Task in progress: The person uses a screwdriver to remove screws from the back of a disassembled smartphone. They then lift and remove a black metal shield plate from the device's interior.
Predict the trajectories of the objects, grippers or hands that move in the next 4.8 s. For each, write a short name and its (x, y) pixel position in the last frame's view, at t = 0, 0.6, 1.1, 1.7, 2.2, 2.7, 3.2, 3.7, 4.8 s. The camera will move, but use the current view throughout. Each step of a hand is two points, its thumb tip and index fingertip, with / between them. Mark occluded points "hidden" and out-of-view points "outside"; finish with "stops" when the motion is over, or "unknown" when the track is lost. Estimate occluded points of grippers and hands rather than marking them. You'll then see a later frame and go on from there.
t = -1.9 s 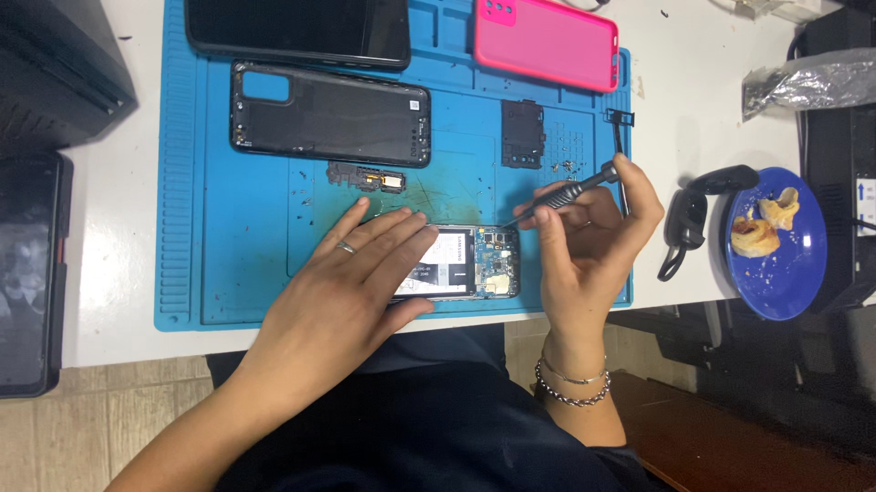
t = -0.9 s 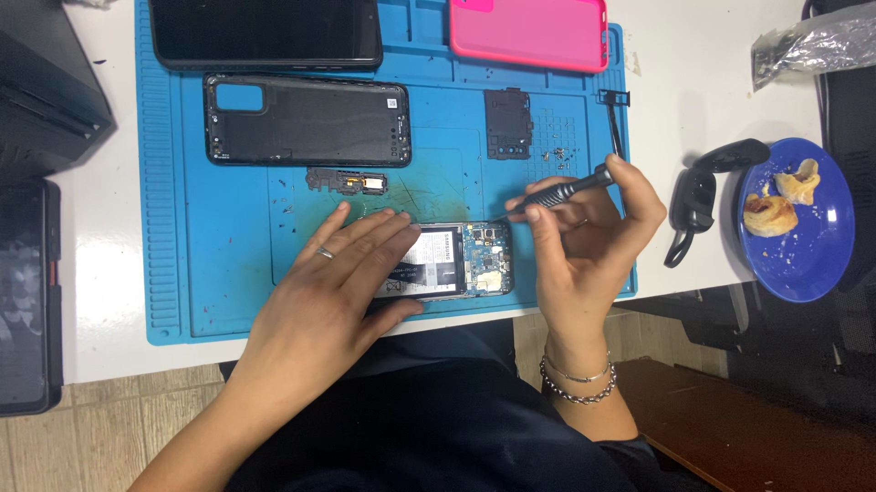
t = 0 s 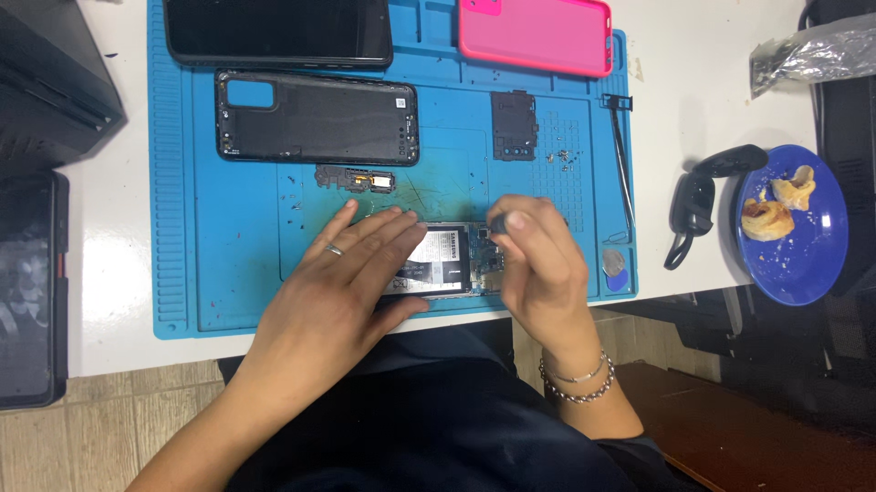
precision screwdriver: (501, 224) (537, 200) (543, 202) (544, 208) (561, 194) (574, 210) (559, 237) (570, 241) (604, 193)
right hand: (511, 231)/(513, 221) (521, 210)/(576, 171) (525, 212)/(581, 182) (528, 216)/(589, 189) (544, 202)/(615, 161) (551, 213)/(620, 198) (526, 237)/(545, 233) (548, 236)/(562, 234) (607, 201)/(622, 200)

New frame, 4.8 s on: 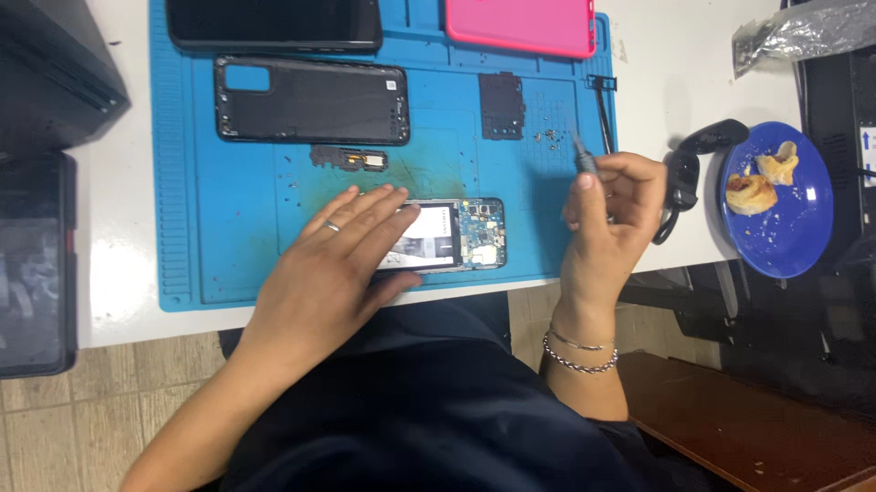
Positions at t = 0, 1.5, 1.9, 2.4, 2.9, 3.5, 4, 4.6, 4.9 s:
precision screwdriver: (584, 163) (548, 173) (549, 173) (552, 175) (547, 174) (544, 175) stops
narrow black speaker cover plate: (349, 159) (370, 162) (375, 166) (348, 166) (360, 246) stops
left hand: (422, 278)/(417, 208) (344, 181)/(348, 169) (353, 177)/(357, 158) (333, 165)/(333, 86) (353, 238)/(362, 200) (354, 242)/(363, 206) (371, 269)/(364, 206) (369, 266)/(364, 214) (358, 271)/(363, 247)
right hand: (587, 171)/(602, 169) (544, 181)/(553, 171) (549, 181)/(557, 169) (546, 180)/(556, 169) (551, 184)/(554, 172) (549, 183)/(552, 171) (545, 183)/(549, 173) stops

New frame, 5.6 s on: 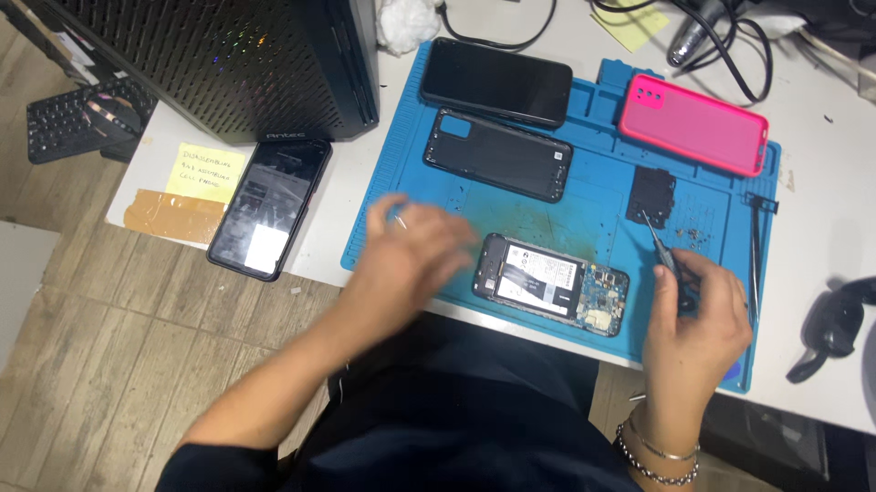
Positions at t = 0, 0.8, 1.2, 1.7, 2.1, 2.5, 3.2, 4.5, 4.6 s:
left hand: (462, 262)/(477, 252) (447, 191)/(447, 199) (488, 229)/(491, 230) (497, 232)/(492, 237) (495, 240)/(497, 237) (509, 247)/(498, 250) (494, 237)/(488, 242) (488, 228)/(496, 234) (485, 224)/(486, 223)

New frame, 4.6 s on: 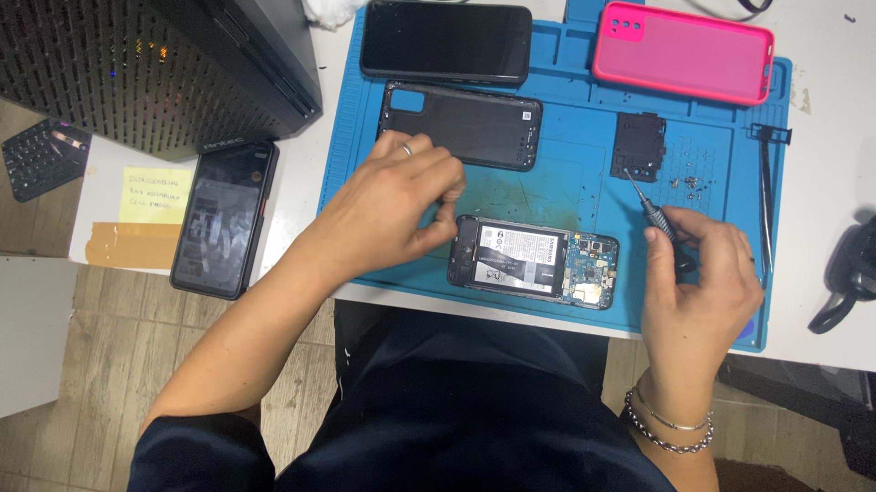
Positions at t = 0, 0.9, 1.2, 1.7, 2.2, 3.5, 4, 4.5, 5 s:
precision screwdriver: (657, 219) (657, 218) (658, 218) (658, 219) (659, 223) (506, 168) (501, 169) (485, 172) (469, 175)
left hand: (444, 206)/(441, 207) (464, 218)/(466, 210) (463, 219)/(467, 211) (466, 228)/(466, 217) (461, 227)/(455, 212) (454, 281)/(432, 245) stops
right hand: (659, 226)/(668, 220) (658, 226)/(668, 220) (657, 226)/(667, 220) (657, 225)/(669, 220) (677, 230)/(673, 220) (491, 175)/(524, 127) (485, 180)/(516, 132) (480, 185)/(499, 125) (473, 188)/(468, 134)

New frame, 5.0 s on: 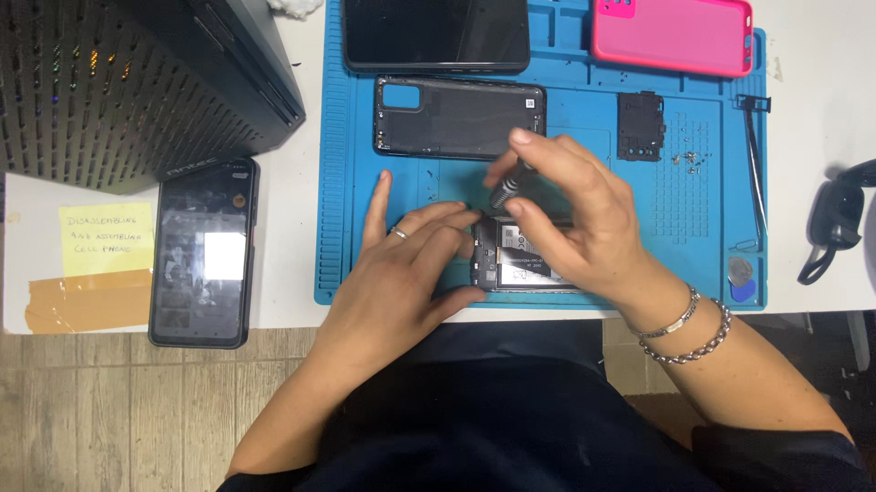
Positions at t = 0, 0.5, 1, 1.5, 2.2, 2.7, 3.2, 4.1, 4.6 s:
precision screwdriver: (511, 184) (515, 191) (511, 194) (507, 200) (504, 200) (504, 200) (497, 204) (517, 188) (501, 206)
right hand: (509, 196)/(515, 142) (511, 206)/(528, 148) (523, 198)/(528, 150) (487, 216)/(513, 169) (488, 216)/(514, 170) (505, 219)/(517, 167) (501, 213)/(505, 174) (495, 213)/(536, 150) (516, 215)/(516, 183)

